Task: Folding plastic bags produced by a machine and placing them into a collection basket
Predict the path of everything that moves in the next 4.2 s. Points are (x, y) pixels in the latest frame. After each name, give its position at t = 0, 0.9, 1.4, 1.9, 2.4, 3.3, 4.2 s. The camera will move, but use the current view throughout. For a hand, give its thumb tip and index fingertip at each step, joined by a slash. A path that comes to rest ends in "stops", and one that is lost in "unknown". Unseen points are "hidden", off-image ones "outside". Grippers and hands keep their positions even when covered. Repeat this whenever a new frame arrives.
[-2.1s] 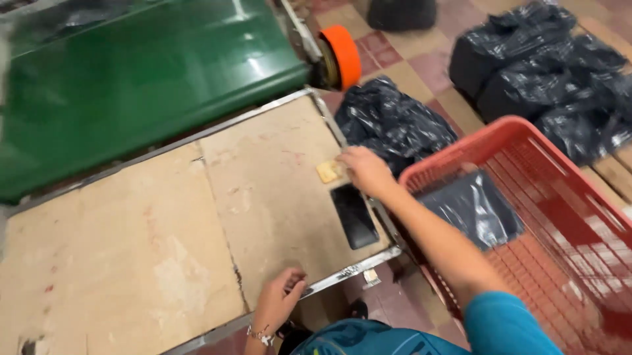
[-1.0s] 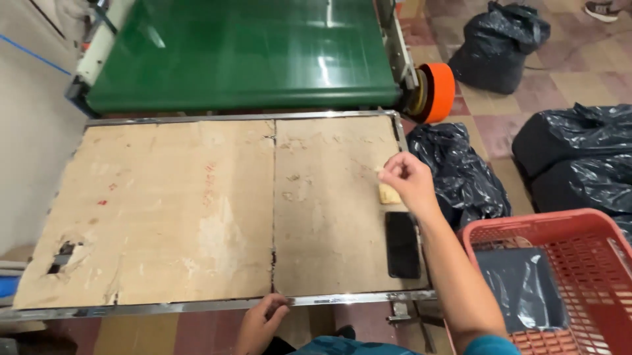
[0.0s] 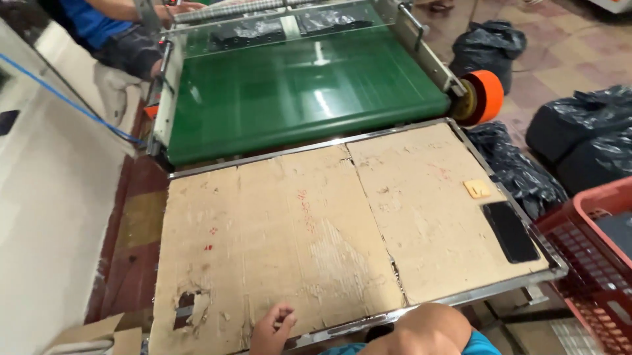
black plastic bag: (247, 33) (247, 33) (247, 33) (247, 33) (247, 33) (247, 33) (254, 107)
black plastic bag: (334, 21) (334, 21) (334, 21) (334, 21) (334, 21) (334, 21) (372, 75)
left hand: (293, 317)/(294, 315) (278, 269)/(277, 271) (278, 268)/(277, 270) (279, 268)/(277, 271) (278, 270)/(276, 273) (267, 178)/(270, 184) (238, 154)/(253, 157)

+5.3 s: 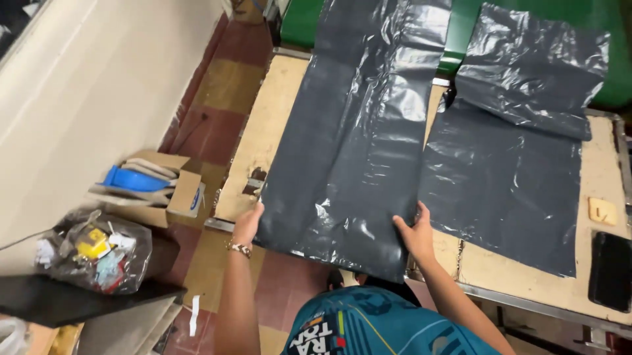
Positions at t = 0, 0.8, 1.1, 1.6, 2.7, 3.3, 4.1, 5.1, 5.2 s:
black plastic bag: (351, 138) (391, 139) (374, 135) (375, 131) (362, 176) (347, 182) (348, 202) (314, 197) (314, 197)
black plastic bag: (513, 143) (513, 143) (513, 143) (513, 143) (513, 143) (513, 143) (513, 143) (515, 131) (523, 126)
left hand: (256, 202)/(260, 213) (263, 114)/(272, 105) (288, 139)/(279, 146) (298, 200)/(284, 196) (298, 145)/(289, 139) (314, 223)/(301, 189) (305, 189)/(298, 184) (445, 219)/(445, 202) (429, 203)/(438, 196)
right hand: (399, 216)/(418, 202) (477, 163)/(475, 164) (421, 118)/(424, 121) (421, 105)/(435, 89) (403, 218)/(408, 192) (372, 187)/(385, 162) (399, 227)/(393, 227) (583, 198)/(602, 198) (604, 199)/outside

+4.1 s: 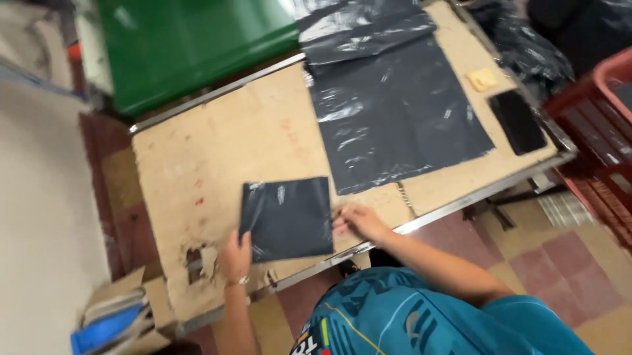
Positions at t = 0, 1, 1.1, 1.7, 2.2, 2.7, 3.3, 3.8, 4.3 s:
black plastic bag: (287, 219) (261, 233) stops
black plastic bag: (390, 89) (378, 61) (380, 53) (448, 160) (403, 123) (383, 126) (382, 117) (395, 154) (398, 152)
left hand: (246, 233)/(238, 233) (373, 174)/(363, 161) (353, 170)/(356, 160) (432, 282)/(434, 284) (318, 76)/(320, 91) (323, 120)/(314, 121) (389, 109)/(378, 91) (304, 120)/(319, 122) (403, 140)/(393, 117)
right hand: (343, 209)/(339, 211) (457, 85)/(471, 74) (469, 77)/(495, 54) outside (495, 33)/(504, 23) (412, 36)/(416, 18) (409, 26)/(411, 17) (475, 147)/(468, 146) (392, 139)/(396, 112)

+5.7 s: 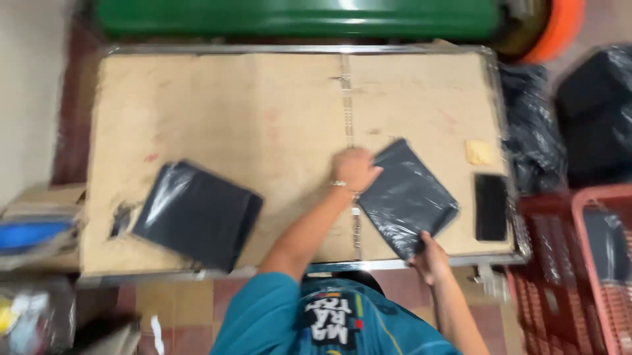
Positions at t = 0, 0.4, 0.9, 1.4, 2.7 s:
black plastic bag: (197, 215) (197, 215) (197, 215) (212, 209) outside
black plastic bag: (407, 197) (381, 224) (195, 214) (205, 204) outside
left hand: (382, 170)/(370, 162) (311, 241)/(298, 232) (147, 198)/(136, 204) (167, 186)/(152, 193) (499, 272)/(495, 277)
right hand: (421, 230)/(420, 234) (379, 219)/(384, 205) (208, 225)/(216, 219) (232, 221)/(243, 208) outside

